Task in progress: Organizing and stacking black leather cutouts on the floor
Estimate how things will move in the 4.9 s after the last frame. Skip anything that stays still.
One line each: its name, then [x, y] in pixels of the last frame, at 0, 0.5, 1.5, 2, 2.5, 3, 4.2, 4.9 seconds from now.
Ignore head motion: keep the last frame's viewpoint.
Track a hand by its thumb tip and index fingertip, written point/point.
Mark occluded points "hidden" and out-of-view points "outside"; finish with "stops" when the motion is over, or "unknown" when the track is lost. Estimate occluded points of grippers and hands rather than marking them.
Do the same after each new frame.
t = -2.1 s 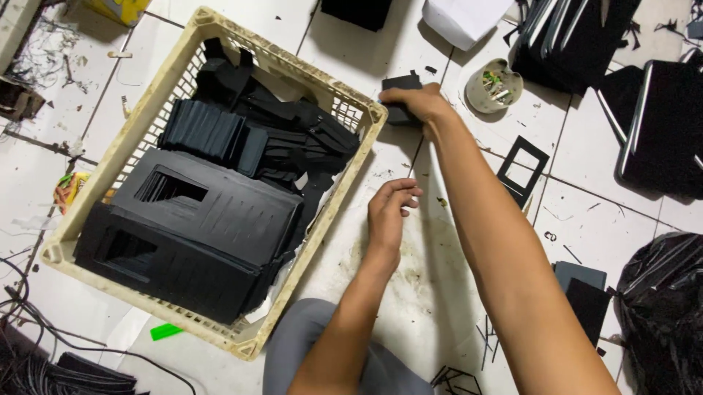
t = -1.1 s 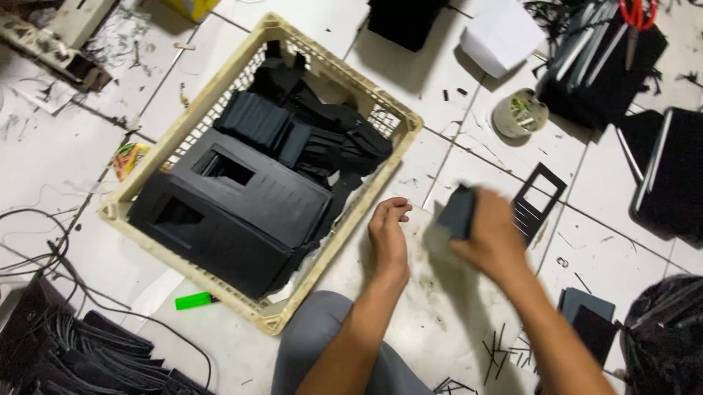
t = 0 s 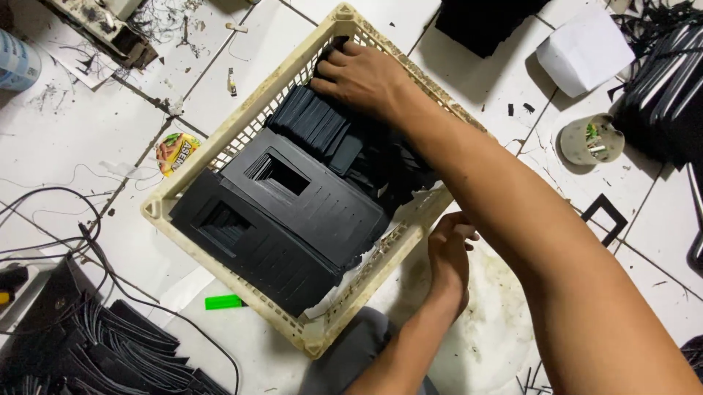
stack of small black leather rectangles: [330, 68] [378, 60] stops
black leather panel with window and slots: [600, 223] [600, 223] [600, 223] [600, 223] [600, 223] [593, 223] outside outside
left hand: [467, 233]/[476, 221] [479, 236]/[486, 228] outside/[508, 364] outside outside/[597, 353] [539, 244]/[535, 224] outside outside
right hand: [364, 86]/[315, 75] [505, 214]/[520, 177] outside [611, 389]/[615, 382] [615, 382]/[609, 373] outside/[630, 388] outside outside

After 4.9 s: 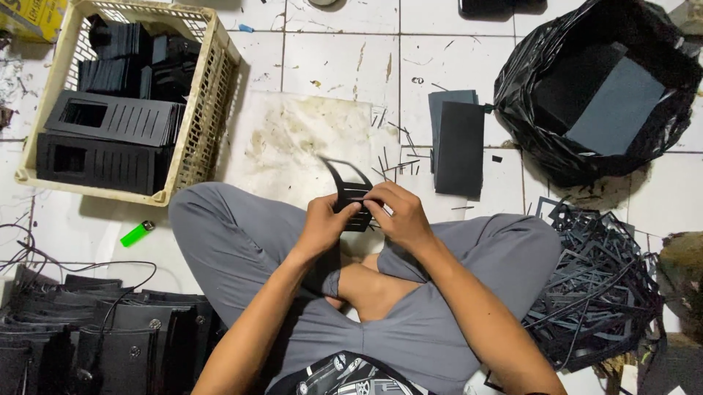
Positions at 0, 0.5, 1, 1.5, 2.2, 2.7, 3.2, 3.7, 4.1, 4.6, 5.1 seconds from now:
black leather panel with window and slots: [351, 197] [356, 210] [350, 188] [330, 160] [64, 158] [95, 180] [94, 175] [139, 83] [183, 129] [172, 160] [191, 176]
left hand: [362, 204]/[360, 210] [360, 212]/[356, 218] [353, 203]/[348, 185] [332, 169]/[330, 158] [355, 154]/[359, 148] [338, 149]/[341, 144] [339, 147]/[343, 141] [318, 147]/[324, 141] [328, 143]/[336, 137] [328, 143]/[335, 137] [345, 155]/[351, 151]
right hand: [365, 200]/[365, 199] [373, 202]/[371, 206] [368, 210]/[369, 190] [366, 192]/[370, 168] [98, 142]/[88, 122] [147, 174]/[132, 161] [135, 159]/[116, 145] [139, 55]/[132, 52] [188, 111]/[182, 112] [179, 122]/[178, 123] [201, 160]/[210, 156]

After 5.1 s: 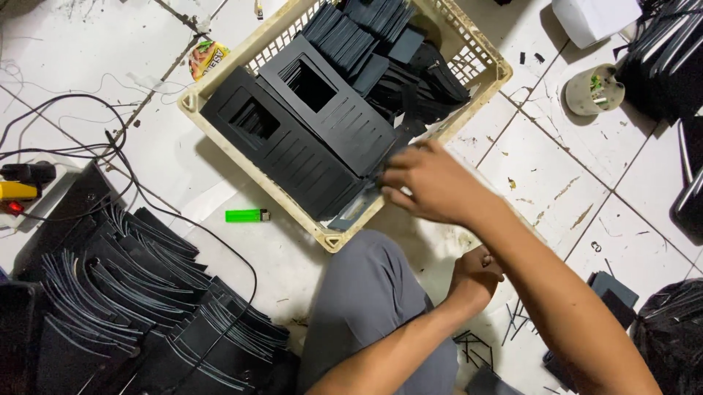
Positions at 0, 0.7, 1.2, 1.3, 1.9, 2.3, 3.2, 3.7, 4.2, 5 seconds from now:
black leather panel with window and slots: [362, 197] [409, 202] hidden hidden hidden hidden hidden hidden hidden hidden
black die-cut leather panel: [617, 311] [617, 311] [617, 311] [617, 311] [589, 355] [527, 360] [476, 324] [475, 290] [501, 371] [499, 375]
small black leather rectangle: hidden hidden hidden hidden hidden hidden [565, 352] [562, 296] [516, 253] [516, 253]
left hand: [500, 271]/[506, 270] [484, 283]/[498, 268] [493, 320]/[491, 309] [512, 344]/[517, 335] [564, 393]/[571, 363] [538, 331]/[524, 324] [487, 289]/[487, 300] [493, 259]/[492, 252] [527, 363]/[510, 353] [532, 368]/[519, 366]
right hand: [388, 192]/[393, 188] [439, 331]/[443, 312] outside [579, 388]/[581, 385] [576, 374]/[578, 371] outside/[559, 372] [560, 353]/[565, 348] [562, 303]/[564, 292] [530, 367]/[511, 386] [545, 365]/[534, 362]

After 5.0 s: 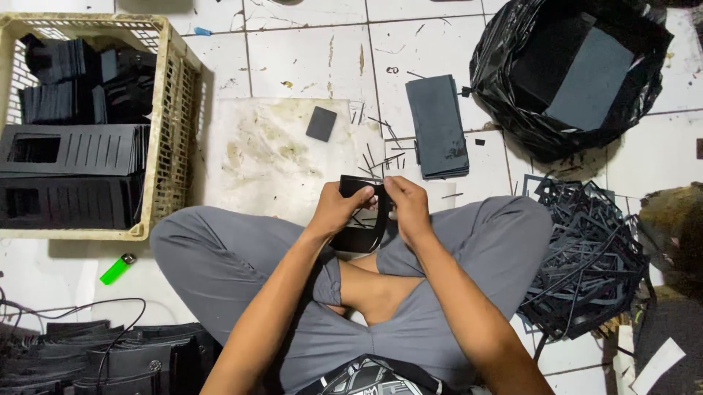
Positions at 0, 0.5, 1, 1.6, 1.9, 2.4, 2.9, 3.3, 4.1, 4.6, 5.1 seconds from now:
black die-cut leather panel: [361, 214] [365, 216] [364, 208] [359, 221] [358, 221] [363, 230] [364, 233] [367, 232] [368, 229] [395, 211] [307, 174]
thin black leather border trim: hidden [391, 190] hidden hidden hidden hidden hidden hidden [357, 187] [381, 183] [401, 194]
left hand: [374, 189]/[370, 196] [378, 202]/[375, 207] [361, 176]/[372, 187] [345, 179]/[358, 175] [354, 181]/[361, 173] [359, 185]/[361, 200] [362, 185]/[359, 207] [344, 171]/[350, 195] [334, 174]/[332, 185] [389, 222]/[372, 229] [307, 180]/[311, 186]
right hand: [389, 178]/[383, 183] [406, 164]/[397, 174] [376, 184]/[381, 172] [364, 194]/[366, 181] [363, 200]/[362, 184] [360, 210]/[365, 196] [361, 203]/[368, 208] [362, 203]/[366, 207] [365, 199]/[363, 198] [419, 161]/[413, 152] [354, 205]/[369, 221]

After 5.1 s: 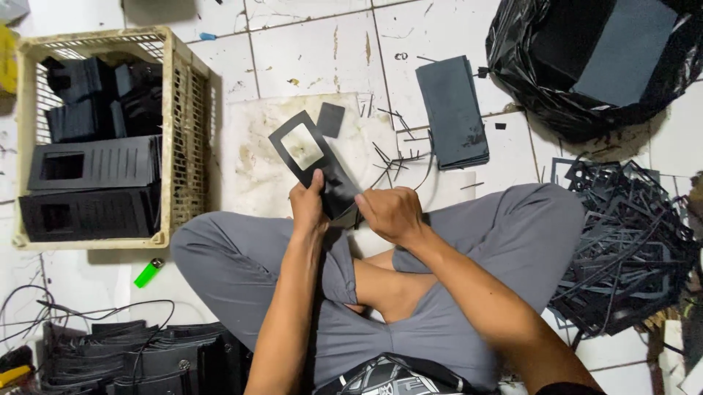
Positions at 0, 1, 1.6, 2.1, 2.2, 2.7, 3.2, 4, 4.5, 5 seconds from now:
black die-cut leather panel: [315, 166] [328, 160] [276, 171] [350, 167] [368, 170] [364, 177] [363, 179] [357, 171] [357, 172] [351, 171]
thin black leather border trim: [401, 181] [386, 174] [392, 168] stops
left hand: [315, 171]/[320, 177] [348, 178]/[342, 180] [280, 160]/[275, 163] [364, 185]/[360, 178] [378, 204]/[375, 191] [370, 189]/[366, 186] [367, 181]/[365, 179] [371, 180]/[368, 179] [371, 180]/[365, 183] [365, 181]/[365, 189]
right hand: [357, 196]/[375, 211] [376, 195]/[378, 207] [407, 180]/[406, 192] [392, 176]/[378, 166] [384, 183]/[382, 173] [374, 193]/[376, 194] [379, 187]/[377, 186] stops

